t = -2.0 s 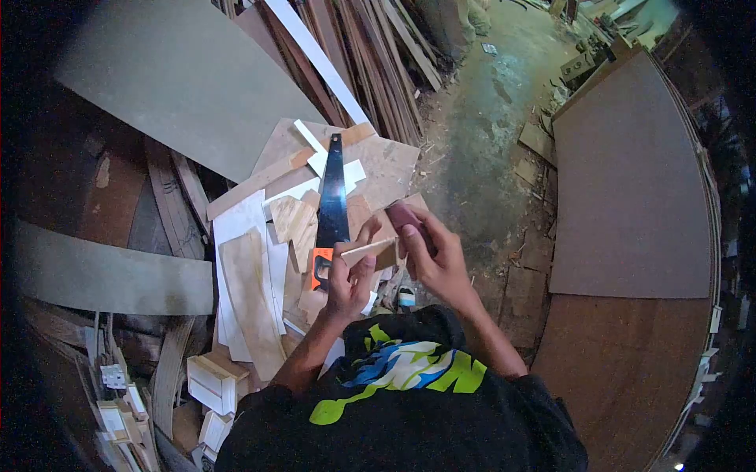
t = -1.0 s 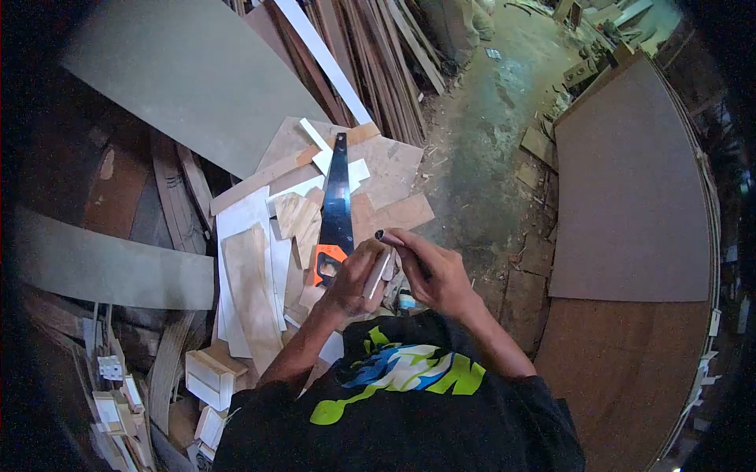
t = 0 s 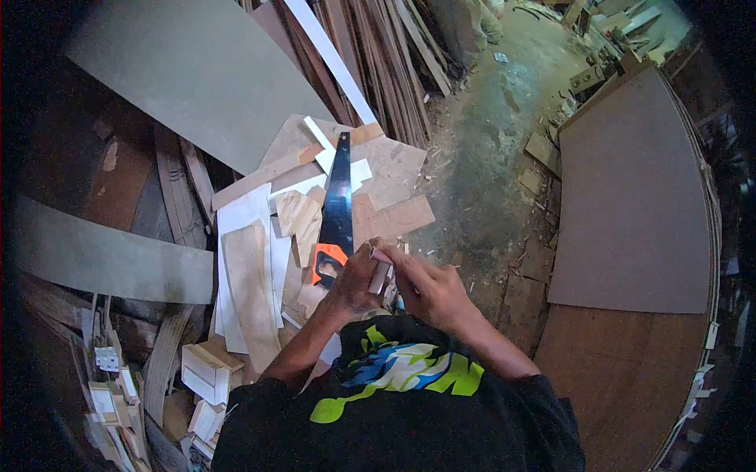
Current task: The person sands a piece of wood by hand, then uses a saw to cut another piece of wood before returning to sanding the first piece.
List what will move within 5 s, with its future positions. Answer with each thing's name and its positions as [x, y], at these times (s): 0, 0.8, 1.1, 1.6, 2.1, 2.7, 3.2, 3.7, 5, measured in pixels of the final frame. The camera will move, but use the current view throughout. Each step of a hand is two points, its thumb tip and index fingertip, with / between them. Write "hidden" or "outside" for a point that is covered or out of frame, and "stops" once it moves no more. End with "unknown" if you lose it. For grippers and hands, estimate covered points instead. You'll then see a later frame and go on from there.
small square wood piece: [379, 277] [380, 260] [379, 248] [376, 243] [373, 239] stops
rolled maroon sandpaper: [382, 254] [385, 233] [420, 190] [384, 207] [377, 204] [378, 205] [387, 199] [377, 214] [359, 223]
left hand: [391, 284]/[394, 255] [389, 259]/[392, 236] [376, 255]/[384, 232] [380, 252]/[387, 217] [378, 247]/[382, 216] [375, 243]/[383, 218] stops
right hand: [405, 273]/[388, 248] [406, 249]/[391, 224] [426, 199]/[414, 180] [398, 227]/[380, 203] [394, 227]/[377, 200] [395, 224]/[378, 194] [401, 221]/[385, 191] [396, 230]/[380, 202] [375, 244]/[357, 216]

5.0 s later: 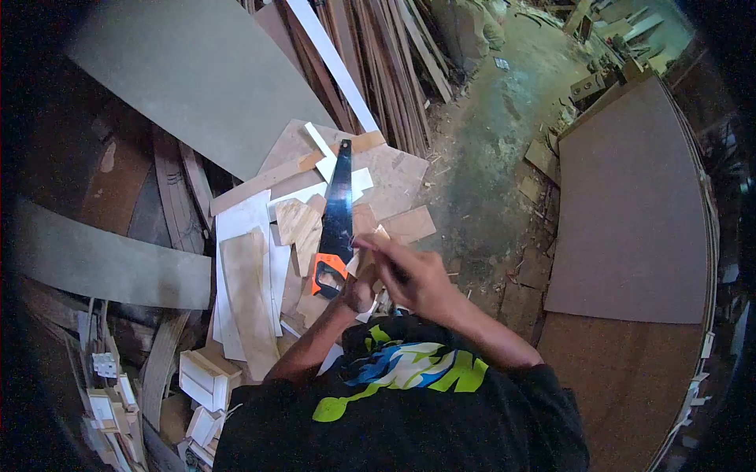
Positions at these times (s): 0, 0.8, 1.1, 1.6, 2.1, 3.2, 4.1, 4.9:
rolled maroon sandpaper: [365, 244] [380, 243] [384, 229] [372, 245] [373, 234] [369, 273] [385, 239] [454, 225]
left hand: [377, 263]/[388, 238] [376, 270]/[387, 247] [374, 272]/[382, 249] [373, 267]/[382, 245] [383, 264]/[383, 244] [382, 266]/[382, 239] [375, 268]/[387, 243] [376, 275]/[408, 260]
right hand: [381, 265]/[364, 238] [395, 266]/[382, 233] [396, 258]/[382, 229] [393, 261]/[375, 236] [392, 273]/[374, 241] [393, 294]/[373, 264] [399, 268]/[387, 230] [436, 245]/[434, 224]

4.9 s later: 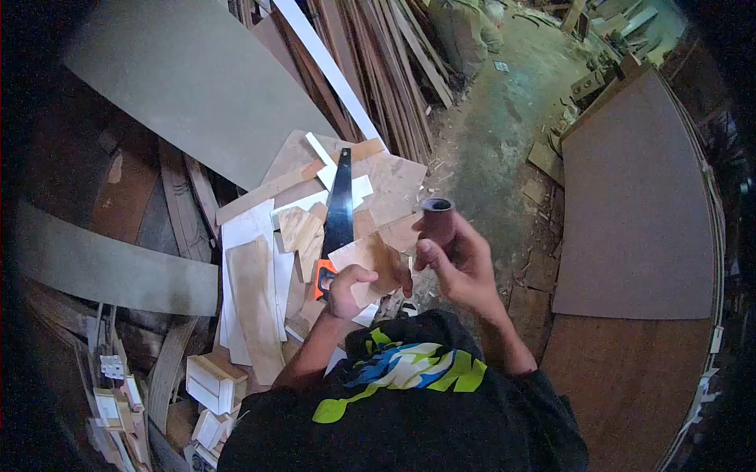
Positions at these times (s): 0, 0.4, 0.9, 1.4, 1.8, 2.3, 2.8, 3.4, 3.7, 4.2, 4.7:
small square wood piece: [366, 267] [371, 276] [380, 265] [372, 281] [366, 273] [359, 274] [366, 274] [362, 268] [363, 261] [353, 250] [347, 245]
rolled maroon sandpaper: [437, 224] [409, 259] [406, 276] [465, 229] [393, 247] [369, 253] [378, 246] [369, 244] [368, 228] [358, 217] [358, 222]
left hand: [365, 276]/[397, 261] [377, 285]/[395, 272] [394, 273]/[408, 275] [376, 291]/[406, 286] [377, 288]/[394, 264] [373, 284]/[385, 256] [380, 280]/[396, 257] [375, 269]/[387, 241] [372, 266]/[384, 237] [368, 262]/[379, 235] [364, 256]/[378, 240]
right hand: [419, 244]/[418, 224] [407, 267]/[395, 243] [407, 274]/[409, 247] [442, 229]/[450, 226] [398, 269]/[396, 233] [379, 278]/[370, 243] [389, 267]/[376, 237] [391, 280]/[379, 230] [390, 262]/[378, 213] [385, 260]/[373, 210] [390, 265]/[365, 206]

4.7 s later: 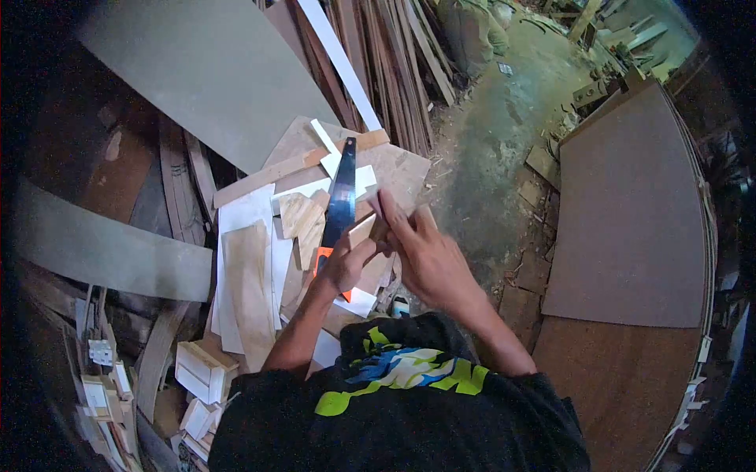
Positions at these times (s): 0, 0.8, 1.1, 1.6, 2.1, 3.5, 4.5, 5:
small square wood piece: [361, 230] [364, 228] [358, 236] [358, 233] [349, 221] [329, 213] [369, 245] [377, 264]
rolled maroon sandpaper: [379, 205] [400, 206] [384, 202] [372, 187] [366, 186] [353, 189] [438, 217] [419, 242]
left hand: [378, 242]/[392, 227] [376, 246]/[391, 216] [375, 247]/[391, 213] [371, 244]/[389, 215] [361, 228]/[377, 201] [349, 221]/[367, 179] [389, 263]/[402, 219] [332, 215]/[420, 254]
right hand: [406, 251]/[389, 190] [414, 250]/[413, 194] [395, 250]/[392, 188] [384, 252]/[385, 182] [381, 238]/[379, 173] [375, 229]/[364, 164] [442, 247]/[451, 197] [438, 276]/[434, 230]

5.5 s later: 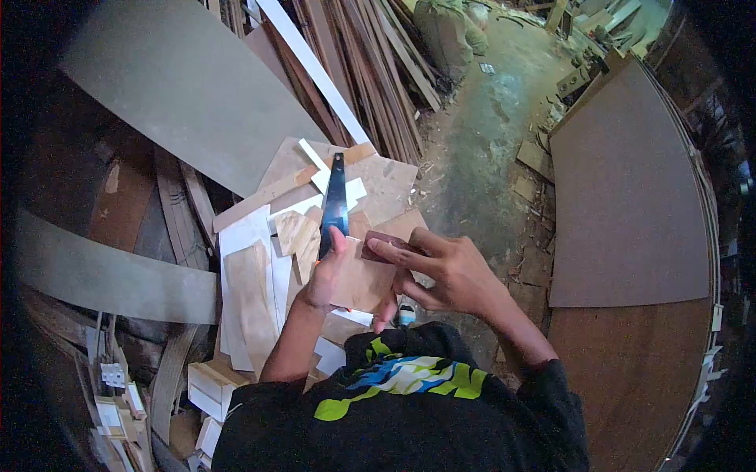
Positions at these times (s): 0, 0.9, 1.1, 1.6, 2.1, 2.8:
small square wood piece: [363, 276] [358, 265] [339, 253] [360, 243] [359, 239] [381, 237]
rolled maroon sandpaper: [385, 248] [368, 226] [415, 220] [387, 226] [380, 218] [396, 197]
left hand: [327, 225]/[406, 252] [302, 219]/[393, 236] [282, 219]/[369, 247] [301, 218]/[387, 219] [318, 206]/[376, 205] [341, 204]/[397, 198]
right hand: [411, 282]/[381, 244] [393, 259]/[362, 222] [430, 243]/[401, 216] [402, 259]/[388, 212] [395, 250]/[384, 206] [410, 227]/[405, 188]

